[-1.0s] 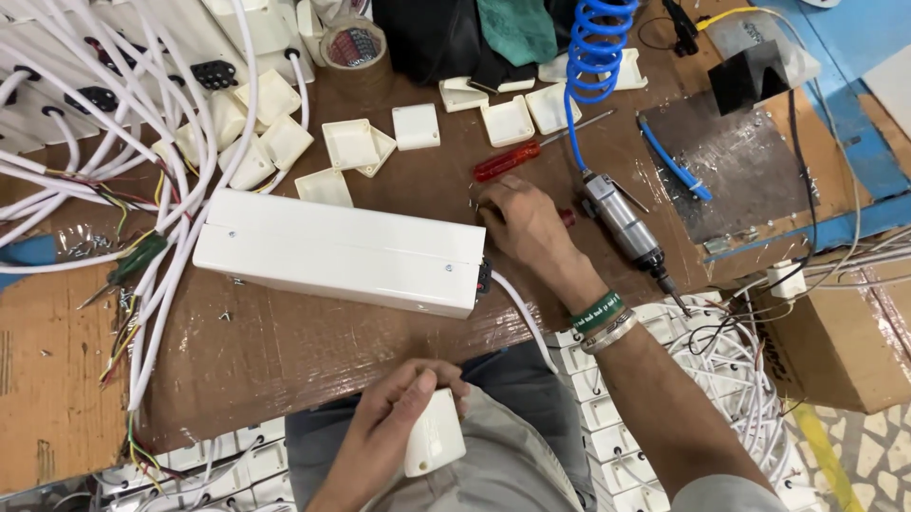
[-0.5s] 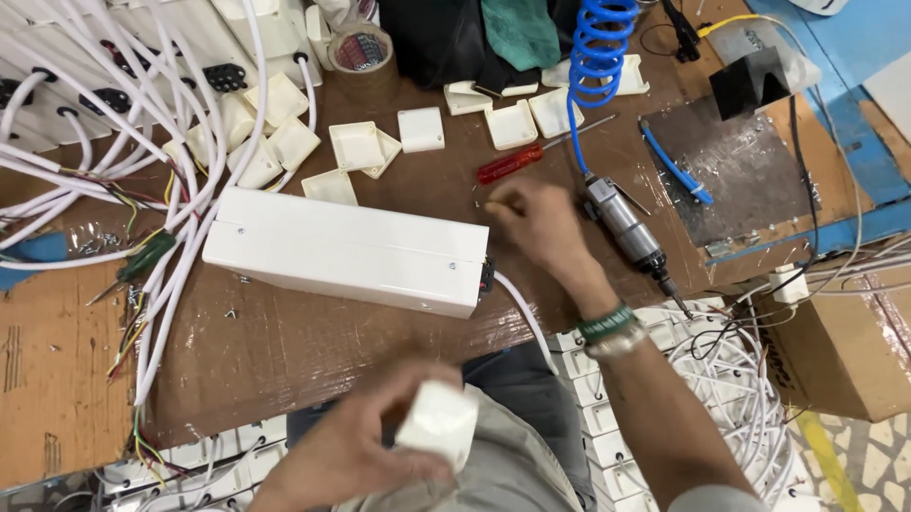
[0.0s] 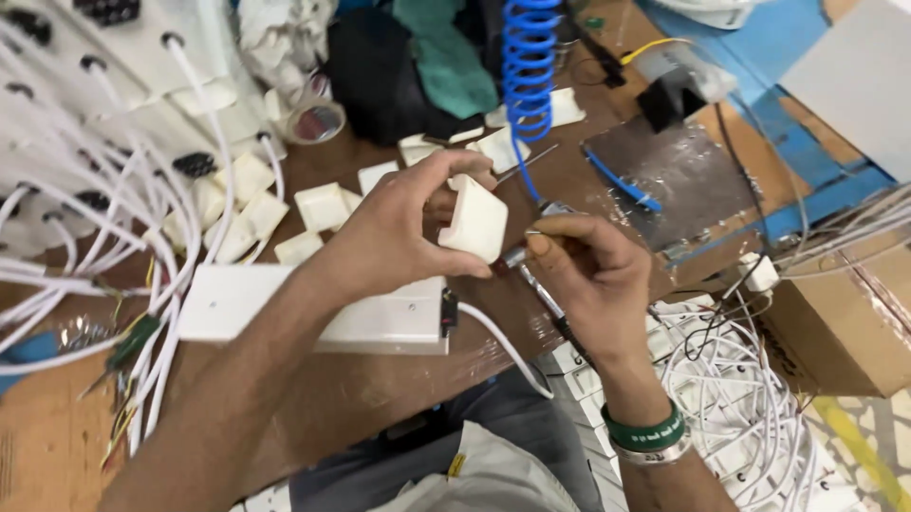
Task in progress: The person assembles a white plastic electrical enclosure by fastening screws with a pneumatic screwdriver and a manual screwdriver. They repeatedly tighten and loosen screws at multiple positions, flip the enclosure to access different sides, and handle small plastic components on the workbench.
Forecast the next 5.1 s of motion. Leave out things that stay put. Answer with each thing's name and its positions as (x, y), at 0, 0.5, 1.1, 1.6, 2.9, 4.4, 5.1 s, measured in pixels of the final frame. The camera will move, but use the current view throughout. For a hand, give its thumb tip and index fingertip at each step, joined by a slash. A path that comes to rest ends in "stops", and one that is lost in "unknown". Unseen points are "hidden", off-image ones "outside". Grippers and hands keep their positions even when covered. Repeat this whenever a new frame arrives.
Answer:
white square plastic end cap: (475, 219) (487, 216) (476, 180) (486, 206) (426, 157) (388, 153) (390, 159)
red-handled manual screwdriver: (508, 174) (508, 174) (508, 174) (508, 174) (508, 174) (519, 228) (519, 234)
small metal screw: (532, 232) (529, 211) (527, 171) (519, 174) (431, 129) (394, 138) (397, 145)
left hand: (476, 283)/(485, 171) (485, 221)/(490, 166) (491, 203)/(488, 168) (507, 256)/(509, 174) (420, 133)/(429, 132) (380, 140)/(390, 137) (384, 145)/(394, 143)
right hand: (531, 249)/(537, 230) (530, 221)/(536, 215) (534, 180)/(536, 174) (520, 184)/(529, 175) (526, 203)/(534, 192) (529, 259)/(534, 225) (528, 261)/(533, 229)

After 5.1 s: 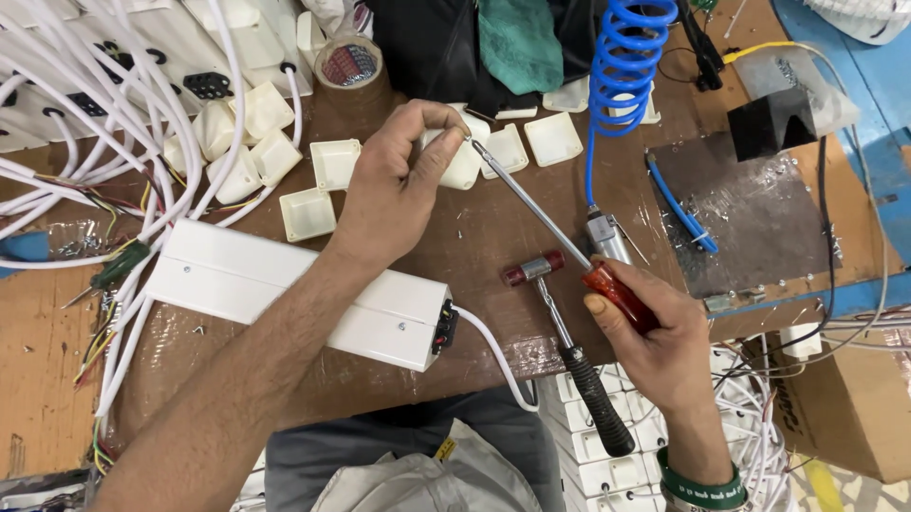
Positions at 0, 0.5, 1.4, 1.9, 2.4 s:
white square plastic end cap: (457, 154) (458, 157) (507, 217) (511, 256) (472, 325)
red-handled manual screwdriver: (576, 257) (576, 273) (622, 242) (592, 260) (550, 316)
small metal screw: (470, 139) (475, 162) hidden hidden hidden
left hand: (454, 136)/(466, 134) (464, 151)/(474, 153) (492, 224)/(501, 151) (521, 251)/(496, 191) (443, 374)/(480, 249)
right hand: (584, 302)/(600, 266) (601, 313)/(592, 293) (508, 283)/(573, 255) (488, 281)/(547, 262) (468, 368)/(490, 299)

